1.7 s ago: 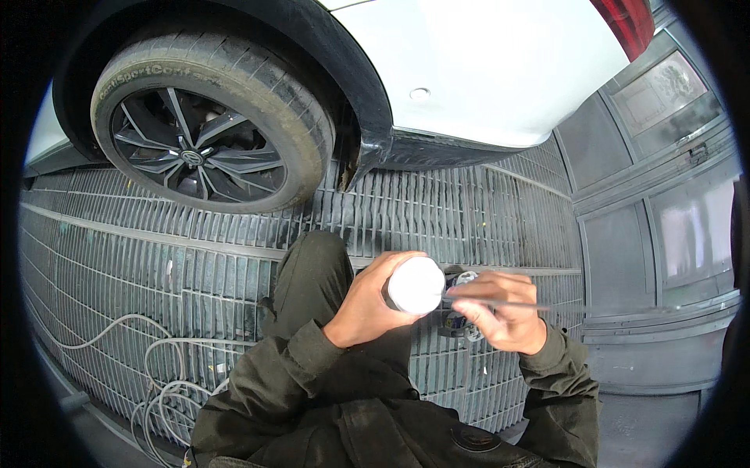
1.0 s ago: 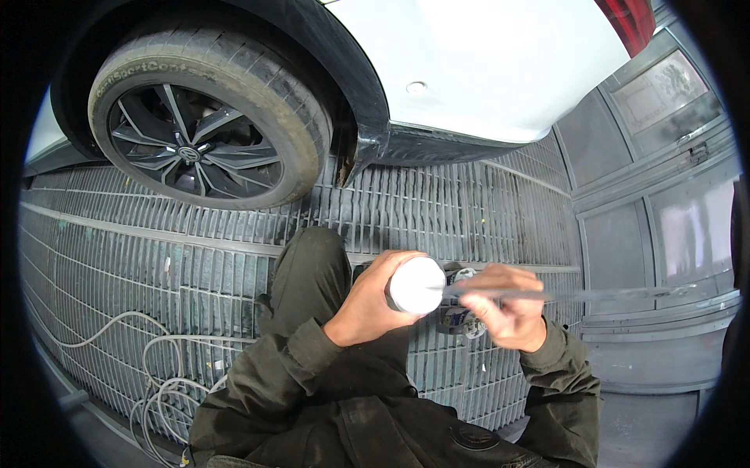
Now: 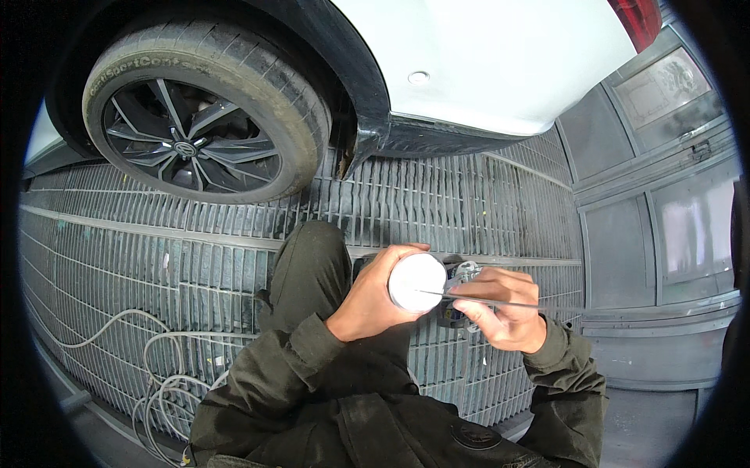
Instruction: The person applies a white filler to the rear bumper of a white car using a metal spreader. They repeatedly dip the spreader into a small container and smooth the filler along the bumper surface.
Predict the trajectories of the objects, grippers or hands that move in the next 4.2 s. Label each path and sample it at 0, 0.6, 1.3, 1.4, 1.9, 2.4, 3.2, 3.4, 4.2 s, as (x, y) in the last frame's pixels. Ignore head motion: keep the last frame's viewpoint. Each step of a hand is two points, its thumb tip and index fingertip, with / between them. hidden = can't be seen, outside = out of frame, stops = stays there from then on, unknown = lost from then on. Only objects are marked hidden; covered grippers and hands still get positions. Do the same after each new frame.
small white paint cup: (417, 283) (420, 283) (421, 278) (421, 275) (427, 278) (425, 278) (427, 278) (425, 274) (423, 216)
long slotted metal mixing stick: (527, 305) (538, 285) (531, 289) (544, 275) (551, 273) (526, 305) (545, 286) (545, 284) (571, 184)
left hand: (427, 311)/(424, 256) (427, 321)/(431, 260) (434, 302)/(419, 245) (436, 300)/(417, 241) (430, 298)/(424, 242) (431, 293)/(415, 244) (435, 294)/(421, 244) (435, 295)/(415, 242) (444, 253)/(420, 187)
right hand: (461, 301)/(463, 290) (472, 295)/(471, 281) (462, 292)/(466, 282) (467, 285)/(470, 275) (470, 284)/(470, 274) (465, 295)/(470, 283) (467, 295)/(471, 282) (468, 291)/(473, 281) (478, 217)/(478, 205)

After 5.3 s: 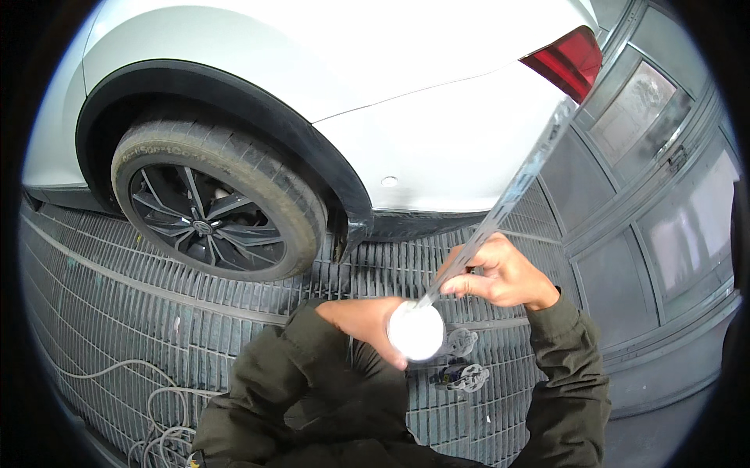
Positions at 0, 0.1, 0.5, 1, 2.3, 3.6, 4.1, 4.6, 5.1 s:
small white paint cup: (416, 331) (408, 307) (381, 288) (367, 279) (400, 151) (390, 148) (395, 145) (386, 149) (379, 137)
long slotted metal mixing stick: (497, 213) (502, 212) (436, 214) (428, 171) (491, 68) (493, 82) (481, 86) (486, 82) (488, 78)
left hand: (405, 369)/(434, 330) (411, 344)/(421, 301) (394, 312)/(387, 269) (389, 308)/(381, 258) (418, 173)/(388, 133) (415, 169)/(387, 134) (421, 164)/(392, 133) (419, 164)/(390, 131) (402, 155)/(381, 130)
right hand: (443, 291)/(444, 285) (444, 277)/(445, 273) (415, 274)/(432, 279) (408, 255)/(414, 253) (440, 106)/(447, 120) (465, 84)/(463, 104) (469, 82)/(467, 103) (464, 84)/(461, 96) (451, 80)/(455, 102)

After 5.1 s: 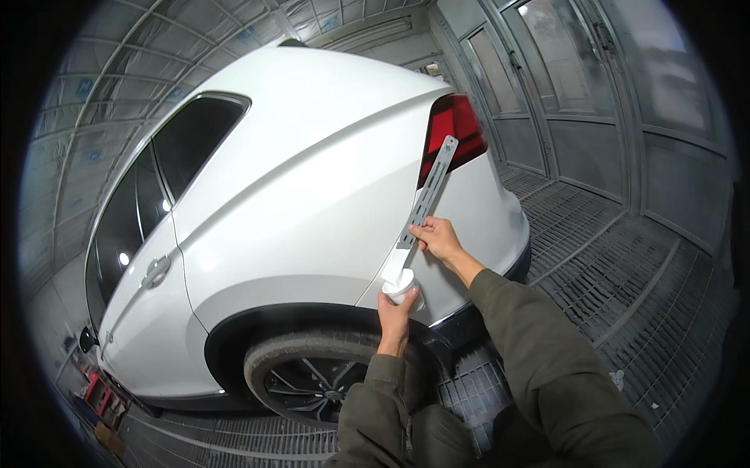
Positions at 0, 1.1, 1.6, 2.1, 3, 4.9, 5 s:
small white paint cup: (398, 287) (396, 283) (408, 269) (409, 273) (412, 276) (424, 269) (423, 268)
long slotted metal mixing stick: (423, 205) (413, 202) (409, 197) (429, 196) (430, 205) (404, 198) (409, 192)
left hand: (415, 288)/(399, 281) (411, 286)/(395, 278) (427, 270)/(401, 268) (430, 270)/(402, 272) (431, 271)/(409, 272) (440, 270)/(411, 270) (439, 269)/(411, 270)
right hand: (407, 226)/(419, 236) (401, 223)/(410, 231) (408, 233)/(421, 234) (418, 216)/(423, 221) (422, 210)/(434, 225) (411, 234)/(426, 236) (411, 231)/(426, 234)

